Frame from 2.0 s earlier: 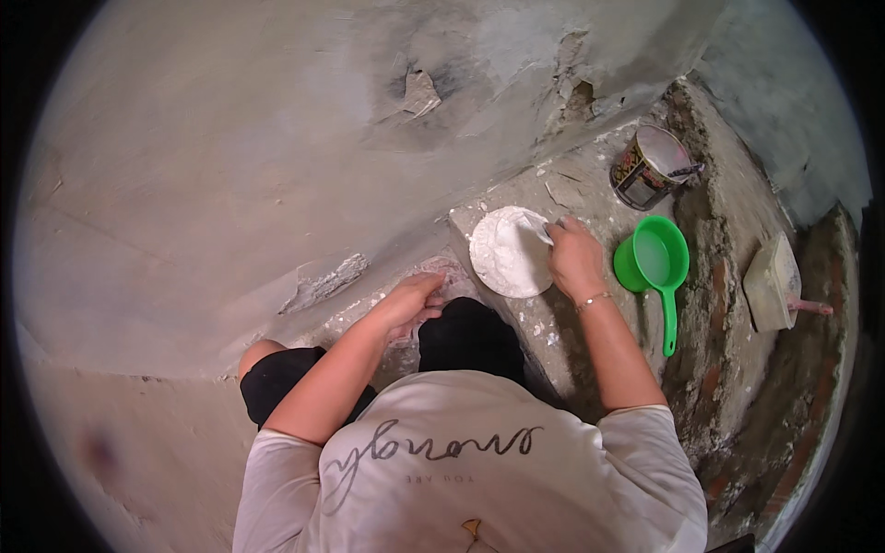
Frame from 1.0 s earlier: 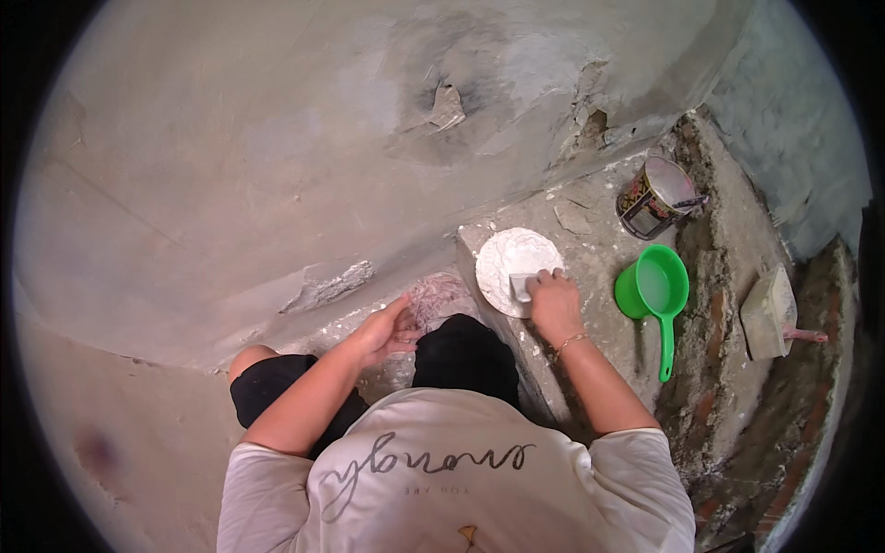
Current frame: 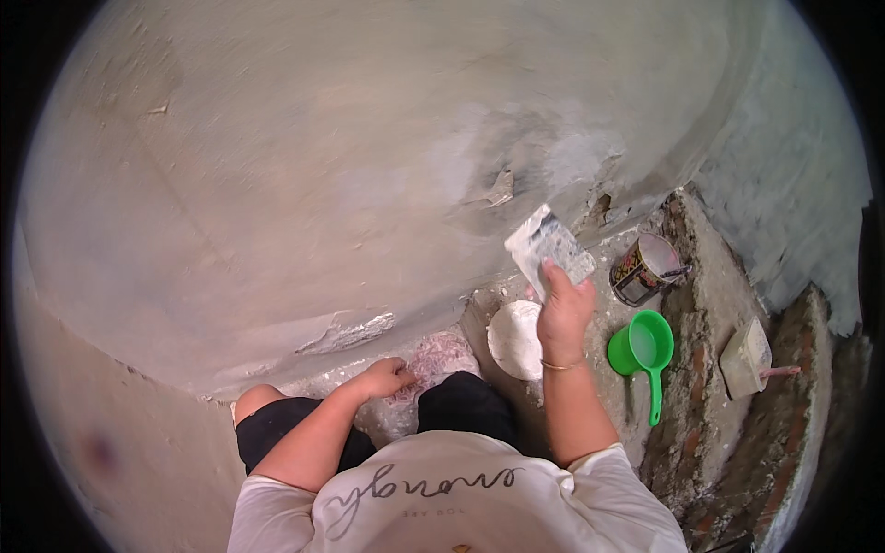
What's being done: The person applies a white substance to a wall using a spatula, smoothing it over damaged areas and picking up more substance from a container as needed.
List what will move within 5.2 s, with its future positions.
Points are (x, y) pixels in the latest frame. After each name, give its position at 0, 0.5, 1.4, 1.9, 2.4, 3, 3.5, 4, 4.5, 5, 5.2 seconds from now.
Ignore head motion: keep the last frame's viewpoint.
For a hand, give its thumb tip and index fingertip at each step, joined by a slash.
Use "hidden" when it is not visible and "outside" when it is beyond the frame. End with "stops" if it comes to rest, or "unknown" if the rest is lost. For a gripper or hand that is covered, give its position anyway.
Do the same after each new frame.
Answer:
flat rectangular putty scraper: (550, 252) (487, 211) (507, 198) (496, 223) (557, 200) (578, 185) (558, 191) (524, 238) (487, 240) (588, 192) (489, 230)
right hand: (549, 262)/(548, 250) (474, 240)/(497, 203) (497, 238)/(514, 196) (505, 247)/(514, 207) (547, 200)/(553, 195) (564, 199)/(575, 187) (558, 212)/(558, 182) (527, 261)/(529, 226) (497, 269)/(492, 234) (570, 206)/(576, 198) (498, 233)/(501, 218)

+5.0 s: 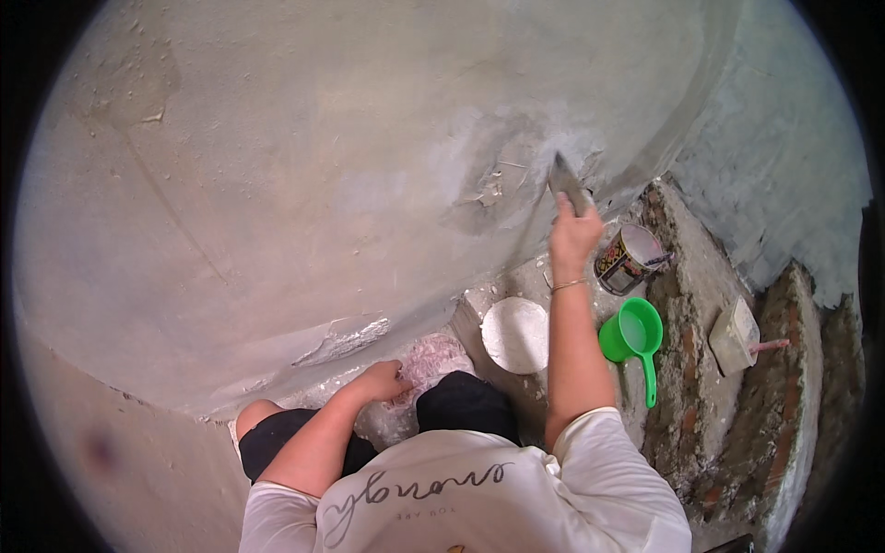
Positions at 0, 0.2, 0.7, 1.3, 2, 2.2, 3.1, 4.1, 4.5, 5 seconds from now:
flat rectangular putty scraper: (568, 187) (476, 229) (484, 216) (484, 270) (479, 271) (496, 229) (502, 218) (523, 322) (515, 318) (510, 336)
right hand: (551, 201)/(557, 193) (485, 232)/(487, 217) (484, 232)/(490, 204) (500, 289)/(492, 256) (502, 281)/(488, 260) (522, 229)/(505, 220) (515, 217)/(516, 208) (529, 333)/(529, 325) (524, 331)/(519, 320) (521, 347)/(515, 336)

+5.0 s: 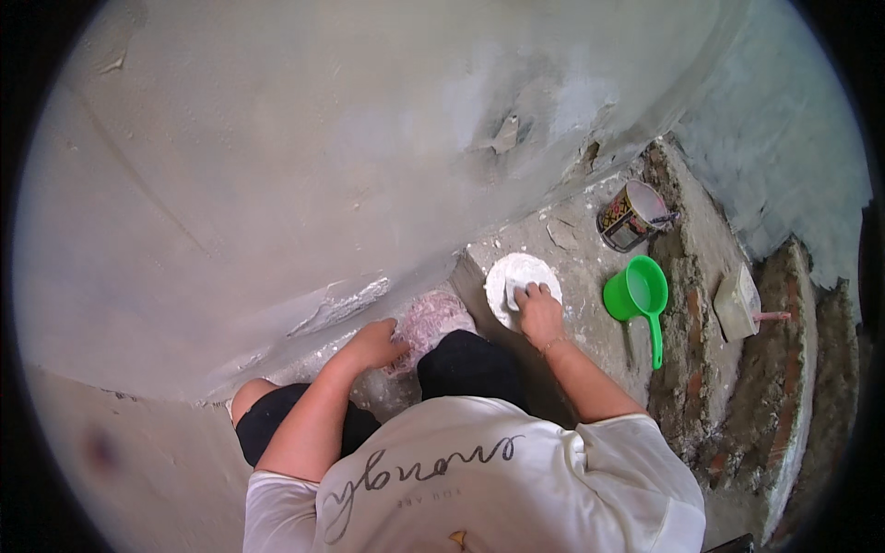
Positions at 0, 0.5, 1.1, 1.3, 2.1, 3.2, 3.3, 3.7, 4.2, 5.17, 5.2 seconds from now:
flat rectangular putty scraper: (516, 293) (553, 208) (515, 185) (520, 150) (550, 140) (512, 180) (521, 159) (533, 136) (529, 177) (575, 121) (560, 138)
right hand: (528, 305)/(521, 294) (542, 224)/(550, 205) (511, 219)/(522, 170) (512, 185)/(525, 138) (546, 168)/(548, 129) (539, 183)/(521, 169) (548, 161)/(530, 148) (549, 163)/(543, 127) (530, 183)/(539, 174) (560, 127)/(571, 117) (550, 140)/(561, 129)

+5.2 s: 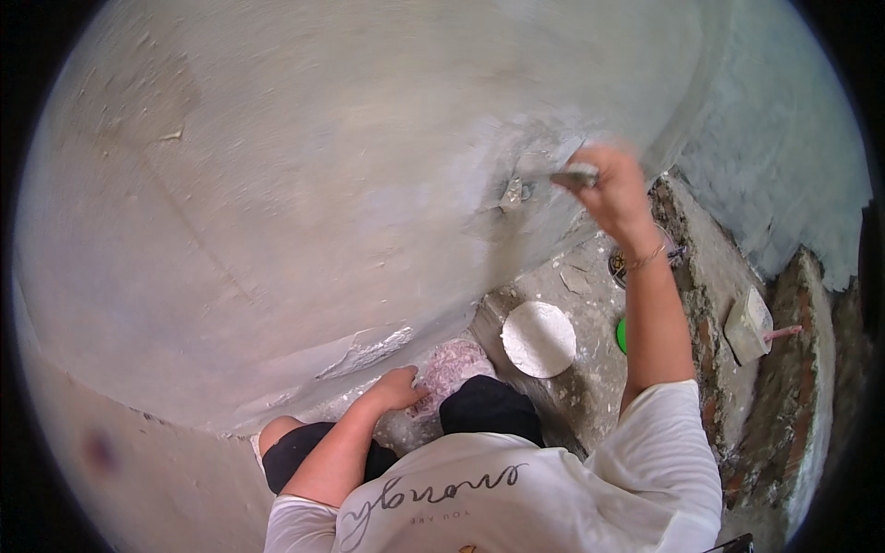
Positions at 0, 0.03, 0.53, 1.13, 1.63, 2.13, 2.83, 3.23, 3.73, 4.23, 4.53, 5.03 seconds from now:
flat rectangular putty scraper: (571, 176) (559, 193) (565, 201) (532, 200) (509, 210) (503, 259) (491, 270) (559, 217) (507, 220) (543, 177) (482, 279) (409, 285)
right hand: (558, 183)/(568, 172) (551, 195)/(559, 185) (561, 202)/(570, 194) (543, 200)/(549, 189) (525, 214)/(526, 197) (514, 250)/(518, 241) (494, 272)/(497, 261) (555, 213)/(564, 212) (511, 241)/(513, 217) (543, 211)/(540, 177) (501, 292)/(486, 271) (423, 291)/(420, 282)

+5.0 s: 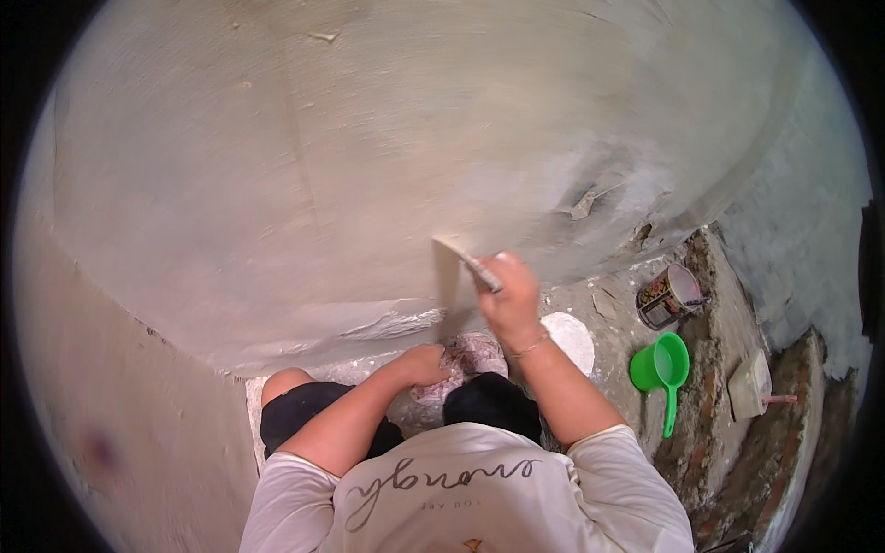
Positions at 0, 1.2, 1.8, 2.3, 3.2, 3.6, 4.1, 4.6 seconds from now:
flat rectangular putty scraper: (470, 264) (511, 242) (511, 203) (496, 222) (497, 190) (427, 310) (527, 192) (490, 233)
right hand: (482, 273)/(482, 264) (505, 249)/(514, 242) (513, 226)/(512, 217) (507, 244)/(499, 216) (512, 220)/(501, 194) (443, 330)/(432, 315) (525, 228)/(516, 206) (489, 237)/(499, 234)

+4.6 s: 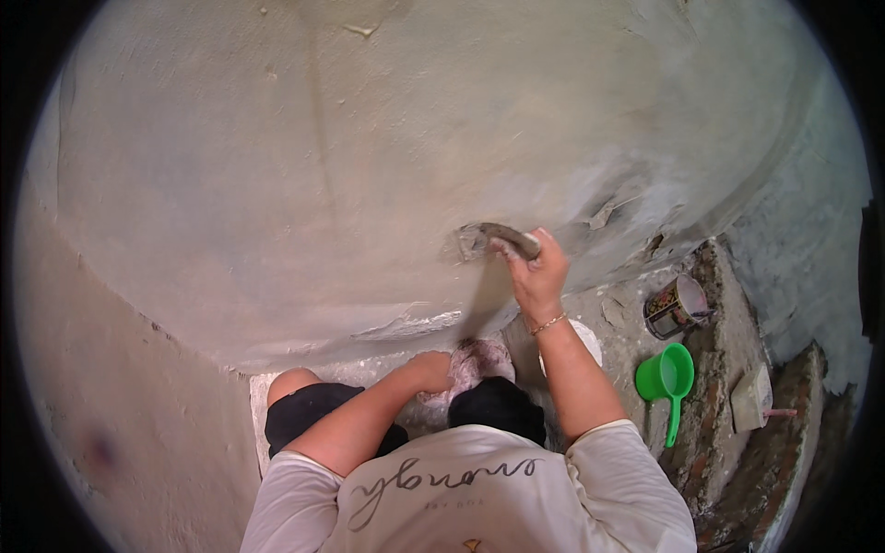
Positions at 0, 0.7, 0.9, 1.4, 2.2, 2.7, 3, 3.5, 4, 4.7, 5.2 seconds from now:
flat rectangular putty scraper: (509, 239) (453, 304) (454, 328) (467, 273) (465, 320) (426, 322) (469, 246) (346, 243) hidden (369, 128) (446, 291)
left hand: (455, 386)/(442, 368) (456, 386)/(447, 374) (457, 383)/(450, 371) (459, 388)/(447, 373) (455, 386)/(445, 372) (444, 371)/(440, 360) (434, 363)/(430, 354) (441, 372)/(438, 361) (445, 375)/(443, 365) (441, 384)/(435, 371) (440, 386)/(432, 372)
right hand: (508, 243)/(518, 240) (467, 326)/(452, 297) (478, 342)/(463, 320) (475, 306)/(473, 270) (483, 334)/(462, 303) (458, 333)/(432, 307) (490, 275)/(469, 232) (386, 249)/(349, 213) unknown

